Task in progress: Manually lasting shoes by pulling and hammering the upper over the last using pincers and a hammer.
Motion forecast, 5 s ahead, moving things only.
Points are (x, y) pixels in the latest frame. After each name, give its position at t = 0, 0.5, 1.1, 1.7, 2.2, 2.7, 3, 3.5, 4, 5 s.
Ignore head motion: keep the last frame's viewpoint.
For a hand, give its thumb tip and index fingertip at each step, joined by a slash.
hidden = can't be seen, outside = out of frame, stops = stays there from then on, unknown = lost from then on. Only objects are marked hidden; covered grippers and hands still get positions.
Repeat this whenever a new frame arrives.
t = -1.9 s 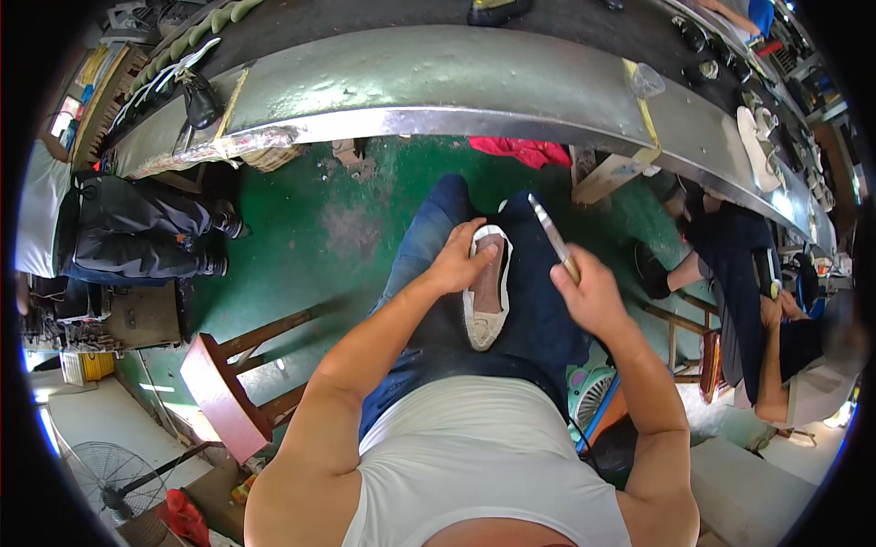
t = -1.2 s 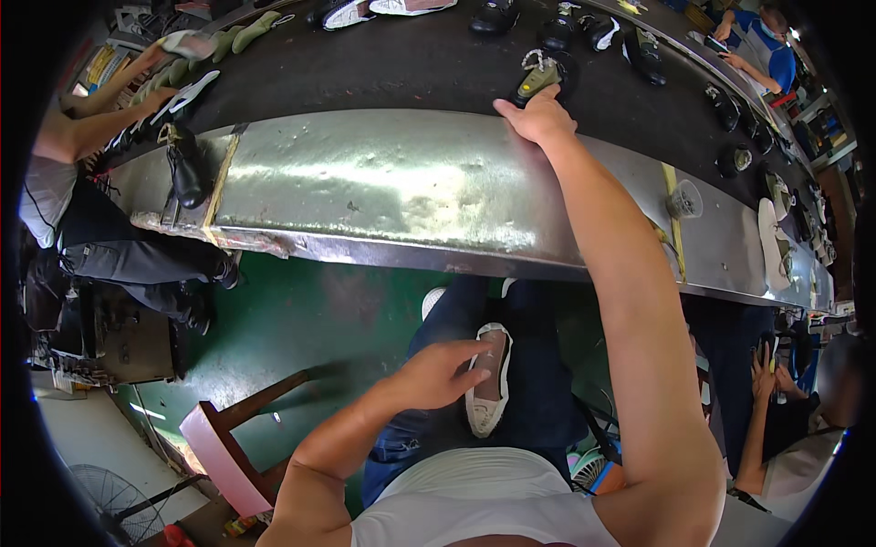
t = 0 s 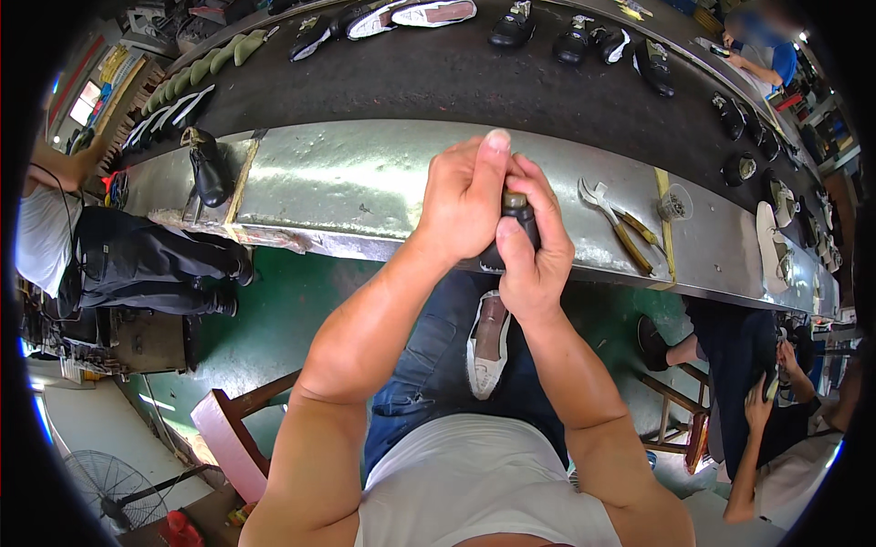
metal lasting pincers with yellowish handles: (617, 223) (617, 223) (617, 223) (626, 297) (524, 433) (522, 431) (516, 427) (508, 405) (527, 415) (542, 436)
black shoe on a last with white lining edge and brown insole: (489, 345) (489, 345) (490, 351) (499, 392) (490, 427) (490, 424) (482, 419) (482, 412) (485, 411) (504, 406)
black loafer on an olive-yellow last: (513, 226) (561, 216) (592, 101) (605, 130) hidden hidden hidden hidden hidden hidden
left hand: (494, 135)/(514, 181) (513, 146)/(523, 143) (505, 317)/(485, 295) (510, 357)/(512, 327) (494, 375)/(498, 347) (490, 369)/(492, 343) (482, 368)/(483, 343) (485, 361)/(488, 340) (491, 364)/(494, 340) (491, 423)/(484, 374)
right hand: (498, 224)/(510, 180) (528, 241)/(538, 190) (578, 129)/(604, 106) (625, 311)/(632, 289) (514, 427)/(509, 423) (508, 428)/(504, 426) (510, 425)/(503, 423) (508, 406)/(514, 398) (525, 419)/(525, 419) (549, 430)/(554, 419)

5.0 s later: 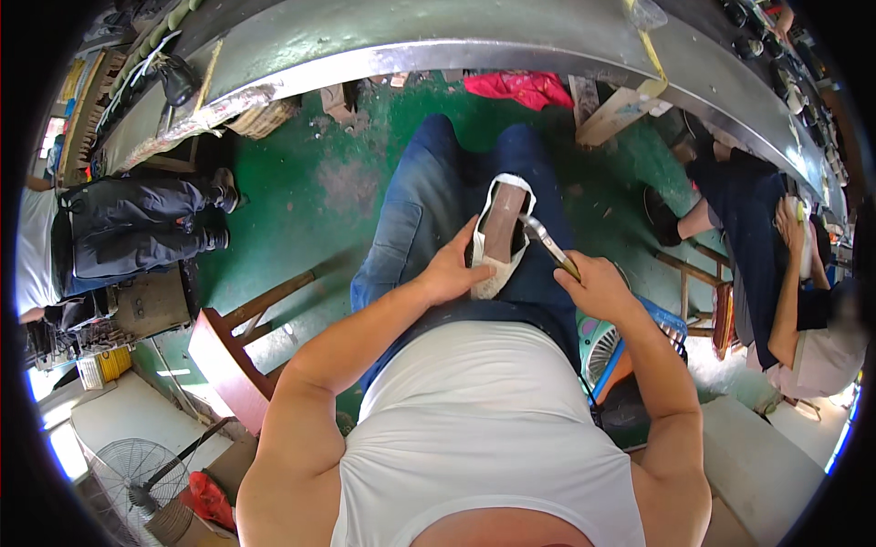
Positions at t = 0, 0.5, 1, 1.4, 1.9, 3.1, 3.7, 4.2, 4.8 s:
metal lasting pincers with yellowish handles: (550, 246) (522, 261) (522, 262) (521, 259) (539, 213) (571, 249) (534, 248) (553, 238) (511, 255)
black shoe on a last with white lining edge and brown insole: (501, 235) (504, 239) (510, 241) (499, 232) (502, 236) (500, 213) (498, 237) (518, 239) (500, 236)
left hand: (491, 271)/(476, 217) (496, 283)/(480, 221) (486, 255)/(488, 226) (469, 224)/(472, 216) (496, 245)/(499, 210) (526, 160)/(512, 146) (484, 216)/(480, 224) (510, 220)/(495, 227) (499, 208)/(492, 199)
right hand: (560, 271)/(564, 260) (551, 274)/(545, 259) (550, 288)/(554, 274) (536, 285)/(536, 255) (544, 247)/(550, 247) (569, 258)/(559, 267) (544, 270)/(550, 268) (564, 264)/(566, 268) (510, 275)/(515, 282)

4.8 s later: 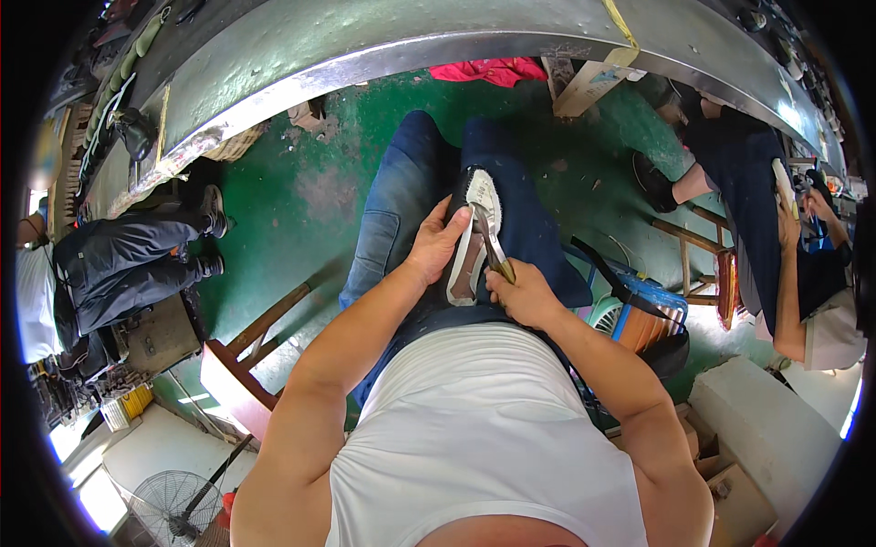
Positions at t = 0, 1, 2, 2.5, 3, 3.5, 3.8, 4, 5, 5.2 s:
metal lasting pincers with yellowish handles: (493, 249) (533, 217) (523, 289) (518, 216) (668, 31) (681, 15) (687, 23) (685, 24) (680, 22) (677, 18)
black shoe on a last with white lining edge and brown insole: (475, 235) (480, 240) (492, 239) (488, 240) (446, 182) outside outside stops
left hand: (468, 208)/(464, 195) (498, 219)/(460, 202) (487, 254)/(455, 201) (482, 275)/(450, 214) (425, 224)/(421, 159) outside outside outside outside outside
right hand: (489, 276)/(497, 280) (539, 246)/(551, 252) (545, 305)/(551, 294) (530, 228)/(537, 240) (667, 56)/(681, 46) (683, 28)/(699, 30) (689, 35)/(706, 36) (688, 37)/(705, 37) (684, 36)/(700, 34) (682, 33)/(697, 32)

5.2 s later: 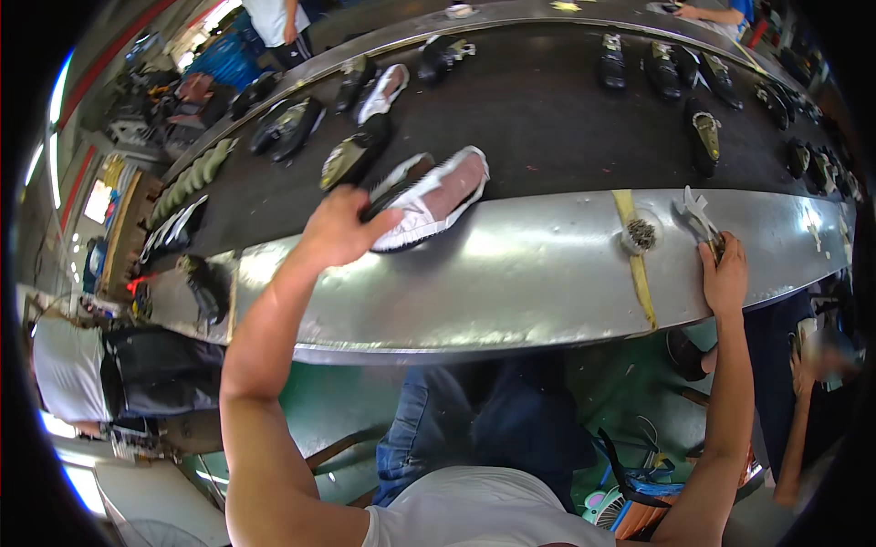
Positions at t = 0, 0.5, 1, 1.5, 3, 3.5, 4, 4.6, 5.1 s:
metal lasting pincers with yellowish handles: (704, 224) (695, 268) (538, 413) (482, 445) (520, 462) (548, 426) (543, 435) (549, 474) (512, 483)
black shoe on a last with white lining edge and brown insole: (434, 201) (384, 298) (452, 475) (486, 492) (483, 475) (490, 474) (501, 472) stops
black shoe on a last with white lining edge and brown insole: (397, 183) (327, 261) stops
left hand: (396, 215)/(364, 212) (419, 277)/(400, 225) (472, 429)/(459, 371) (498, 447)/(500, 414) (487, 425)/(490, 403) (498, 434)/(502, 405) (485, 480)/(495, 436) (500, 487)/(477, 437) (474, 456)/(481, 437)
right hand: (706, 245)/(722, 233) (687, 296)/(705, 276) (505, 458)/(526, 422) (505, 454)/(500, 438) (524, 484)/(531, 477) (516, 452)/(540, 448) (533, 468)/(545, 449) (549, 501)/(555, 485) (531, 501)/(534, 488)

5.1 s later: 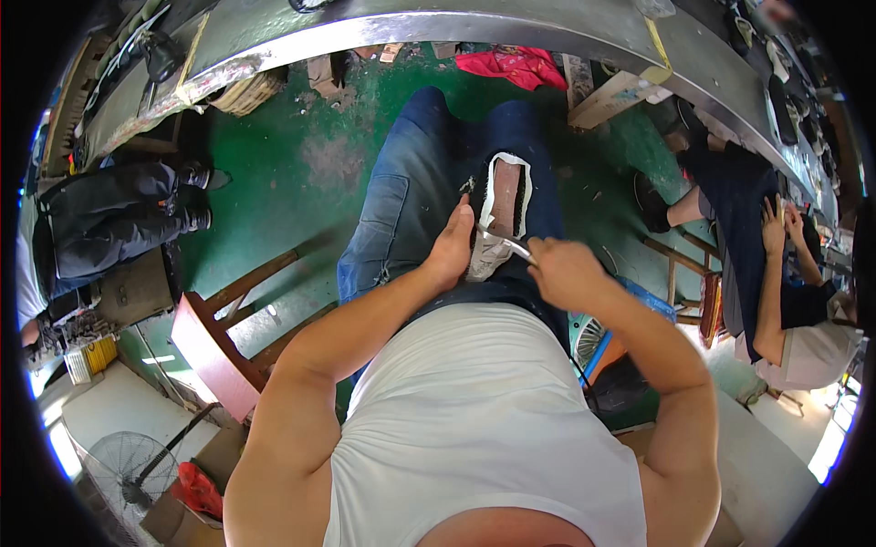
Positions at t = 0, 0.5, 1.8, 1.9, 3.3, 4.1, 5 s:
metal lasting pincers with yellowish handles: (512, 246) (519, 214) (572, 236) (572, 236) (532, 226) (533, 185) (520, 219)
black shoe on a last with white lining edge and brown insole: (500, 216) (500, 207) (494, 169) (495, 168) (509, 206) (510, 210) (503, 214)
left hand: (465, 210)/(468, 197) (480, 213)/(472, 185) (479, 195)/(474, 127) (494, 183)/(482, 119) (496, 219)/(484, 179) (495, 214)/(507, 186) (490, 243)/(472, 187)
right hand: (535, 273)/(538, 256) (545, 237)/(543, 212) (557, 258)/(552, 255) (558, 258)/(552, 254) (549, 247)/(550, 223) (542, 201)/(550, 214) (528, 239)/(544, 239)

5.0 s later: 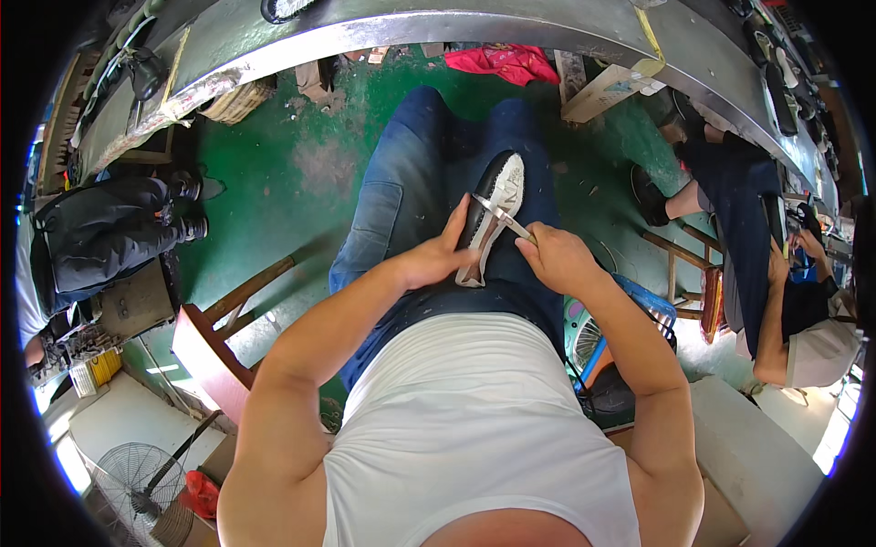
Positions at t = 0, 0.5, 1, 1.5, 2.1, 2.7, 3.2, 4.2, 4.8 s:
metal lasting pincers with yellowish handles: (509, 222) (518, 191) (684, 41) (685, 35) (688, 36) (685, 55) (512, 220) (501, 221) (535, 210)
black shoe on a last with white lining edge and brown insole: (490, 219) (491, 215) (472, 152) outside outside hidden hidden hidden hidden
black shoe on a last with white lining edge and brown insole: (290, 8) (290, 8) (290, 8) (294, 0) outside (449, 191) (468, 216) (463, 208) (496, 251)
left hand: (480, 247)/(460, 190) (477, 252)/(464, 194) (478, 95)/(462, 101) outside outside (457, 171)/(437, 112) (462, 167)/(463, 140) (465, 161)/(462, 137) (488, 297)/(491, 212)
right hand: (518, 242)/(535, 242) (519, 219)/(531, 227) (674, 52)/(690, 56) (685, 46)/(701, 50) (686, 46)/(702, 49) (672, 79)/(686, 76) (504, 243)/(497, 247) (516, 252)/(516, 233) (509, 239)/(511, 221)

